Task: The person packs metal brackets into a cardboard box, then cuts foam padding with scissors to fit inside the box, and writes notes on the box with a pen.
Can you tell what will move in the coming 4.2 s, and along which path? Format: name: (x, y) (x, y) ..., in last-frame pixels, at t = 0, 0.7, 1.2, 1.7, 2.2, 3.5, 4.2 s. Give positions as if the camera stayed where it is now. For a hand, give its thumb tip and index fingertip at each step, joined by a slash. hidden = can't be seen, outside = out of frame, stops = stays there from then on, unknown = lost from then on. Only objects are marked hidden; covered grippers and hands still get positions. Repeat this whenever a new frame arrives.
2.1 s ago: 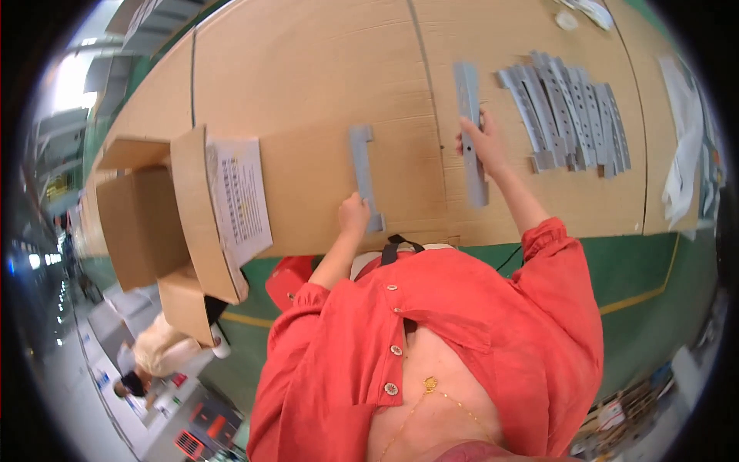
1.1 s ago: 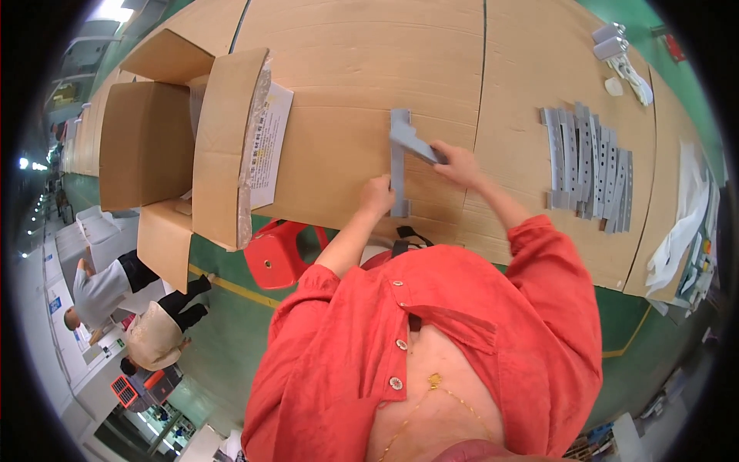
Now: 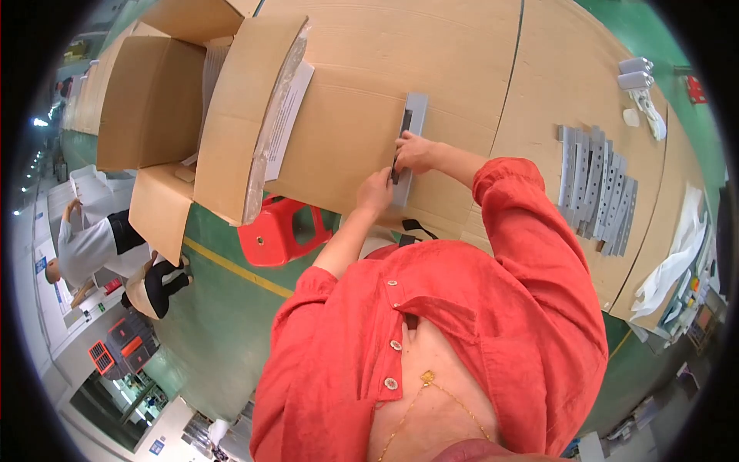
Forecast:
gray metal bracket: (401, 148) (407, 145) (422, 157) (497, 179) (179, 100) (238, 101) (245, 116)
gray metal bracket: (410, 150) (419, 145) (433, 162) (510, 176) (192, 87) (252, 103) (256, 117)
left hand: (393, 182)/(392, 172) (351, 222)/(348, 214) (327, 248)/(325, 240) (307, 346)/(313, 333) (210, 323)/(206, 319) (168, 305)/(170, 303) (180, 293)/(179, 288)
right hand: (418, 168)/(407, 175) (419, 139)/(397, 136) (444, 156)/(426, 148) (490, 199)/(499, 185) (151, 126)/(182, 104) (255, 93)/(237, 93) (259, 100)/(239, 101)

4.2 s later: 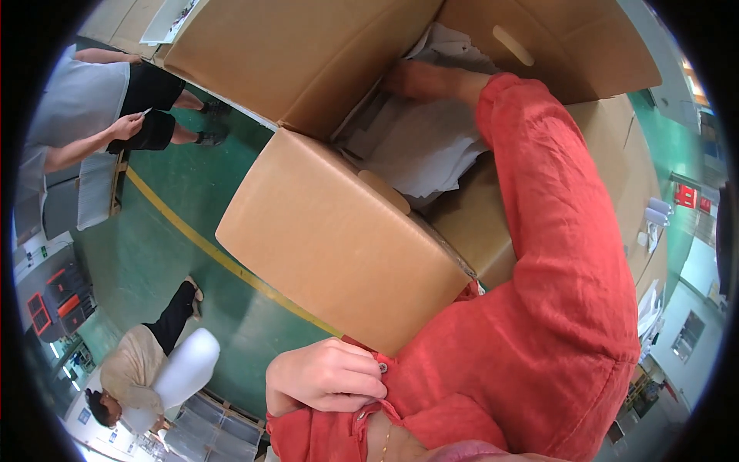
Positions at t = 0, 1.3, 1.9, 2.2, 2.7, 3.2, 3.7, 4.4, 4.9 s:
gray metal bracket: (373, 104) (386, 96) stops
left hand: (373, 397)/(381, 393) (406, 421)/(413, 417) (510, 428)/(524, 427) (561, 421)/(569, 424) (590, 400)/(597, 400) (594, 400)/(603, 395) (591, 399)/(599, 400) (594, 395)/(602, 399) (601, 397)/(607, 401)
right hand: (406, 97)/(382, 84) (378, 108)/(379, 93) (531, 411)/(534, 409) (564, 420)/(572, 414) (593, 409)/(597, 404) (593, 395)/(601, 391) (594, 390)/(602, 385) (590, 392)/(597, 389) (598, 389)/(607, 387)

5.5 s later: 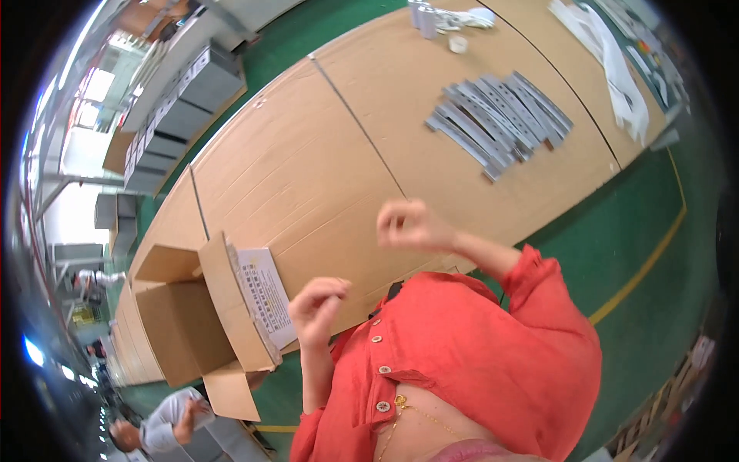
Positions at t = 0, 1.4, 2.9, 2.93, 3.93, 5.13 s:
gray metal bracket: (473, 136) (395, 216) (344, 247) (342, 249) (363, 240) (355, 246)
gray metal bracket: (462, 142) (462, 142) (420, 189) (419, 191) (393, 208) (370, 232)
left hand: (336, 298)/(341, 293) (366, 260)/(364, 257) (371, 270)/(369, 272) (372, 271)/(369, 273) (414, 258)/(398, 254) (395, 283)/(386, 276)
right hand: (387, 241)/(385, 232) (392, 226)/(391, 223) (434, 197)/(420, 186) (435, 199)/(421, 190) (407, 204)/(395, 178) (382, 239)/(386, 219)

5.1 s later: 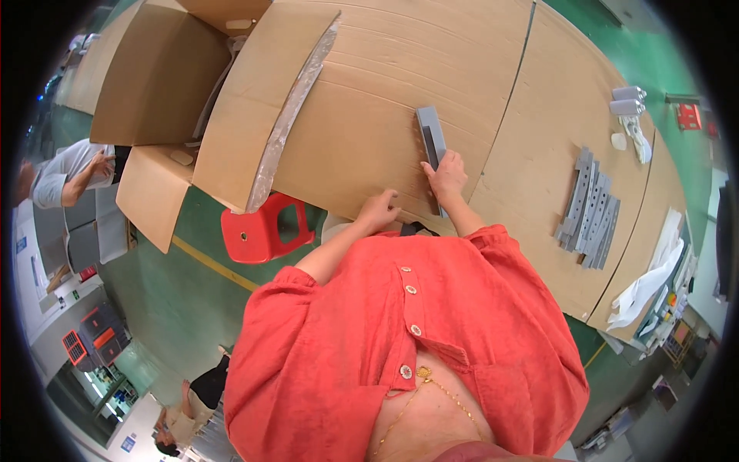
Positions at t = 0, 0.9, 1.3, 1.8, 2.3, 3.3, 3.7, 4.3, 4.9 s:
gray metal bracket: (428, 159) outside (221, 63) (255, 93) (262, 95) (256, 98) (260, 98) (191, 106) hidden
gray metal bracket: (440, 157) outside (229, 67) (265, 99) (272, 99) (265, 101) (269, 101) (198, 109) hidden
left hand: (400, 208)/(397, 193) (202, 191)/(190, 179) (210, 199)/(198, 184) (204, 201)/(198, 192) (204, 198)/(200, 192) (204, 199)/(197, 193) (204, 198)/(200, 192) (182, 195)/(181, 189) (318, 216)/(330, 212)
right hand: (427, 164)/(449, 155) (409, 20)/outside (237, 60)/(222, 63) (270, 87)/(255, 89) (268, 92)/(254, 95) (267, 88)/(249, 95) (269, 90)/(260, 91) (198, 74)/(189, 70) (558, 210)/(574, 212)

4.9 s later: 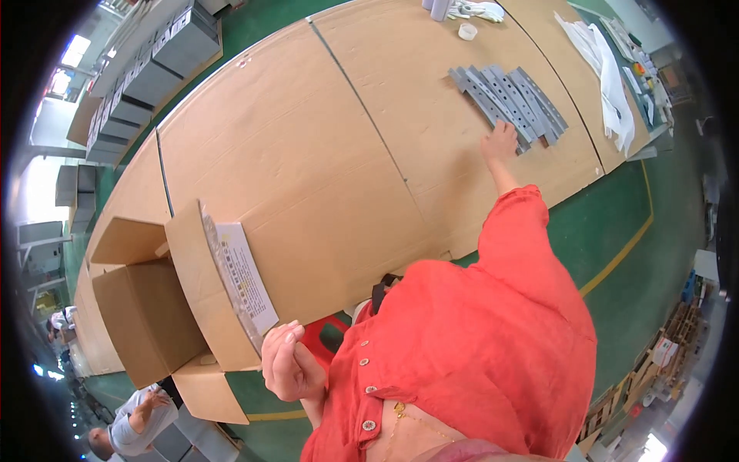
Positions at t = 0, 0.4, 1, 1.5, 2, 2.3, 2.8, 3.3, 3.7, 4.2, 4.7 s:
gray metal bracket: (488, 109) (486, 107) (483, 108) (388, 202) (361, 226) (351, 226) (351, 224) (358, 219) (372, 211) (373, 208) (368, 213)
gray metal bracket: hidden hidden hidden (495, 107) (500, 108) (497, 106) (444, 142) (417, 173) (412, 178) (383, 196) (374, 204)
left hand: (290, 340)/(290, 334) (321, 272)/(323, 260) (343, 230)/(347, 218) (368, 227)/(357, 218) (369, 242)/(364, 250) (363, 241)/(358, 250) (366, 250)/(359, 250) (379, 250)/(372, 249) (403, 243)/(390, 237) (402, 246)/(388, 231) (388, 254)/(376, 244)
right hand: (486, 133)/(497, 120) (492, 111)/(496, 102) (485, 115)/(493, 110) (397, 201)/(392, 196) (486, 101)/(490, 93) (495, 110)/(502, 102) (447, 146)/(442, 138) (417, 173)/(417, 154) (410, 183)/(413, 167) (384, 200)/(382, 181) (362, 211)/(368, 184)

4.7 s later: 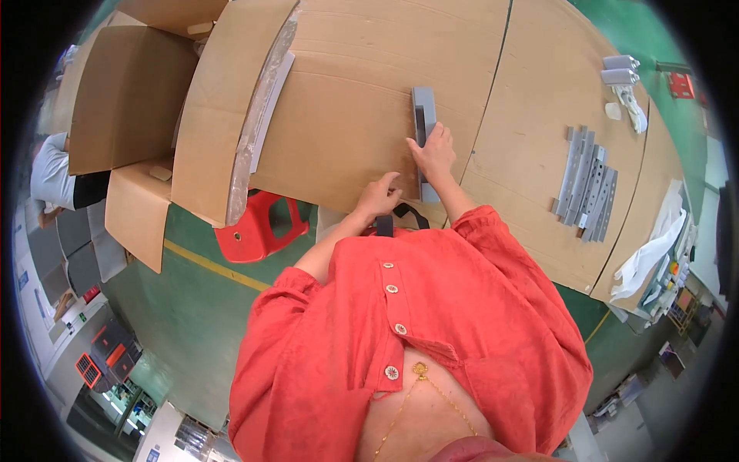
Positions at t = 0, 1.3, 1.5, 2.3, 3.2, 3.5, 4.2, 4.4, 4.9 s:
gray metal bracket: (417, 144) (156, 64) (203, 73) (243, 100) (249, 100) (251, 97) (242, 97) (210, 119) hidden
gray metal bracket: (431, 143) (162, 69) (210, 77) (253, 104) (258, 102) (262, 99) (252, 98) (219, 121) hidden
left hand: (401, 191)/(398, 173) (195, 207)/(184, 199) (196, 212)/(185, 202) (195, 214)/(187, 206) (194, 215)/(187, 209) (194, 217)/(187, 209) (195, 213)/(189, 208) (190, 215)/(186, 208) (161, 250)/(154, 227)
right hand: (413, 137)/(439, 123) (192, 41)/(166, 53) (223, 67)/(205, 75) (258, 94)/(237, 100) (268, 74)/(248, 59) (273, 63)/(257, 38) (266, 66)/(249, 48) (210, 83)/(204, 71) (502, 87)/(506, 80)

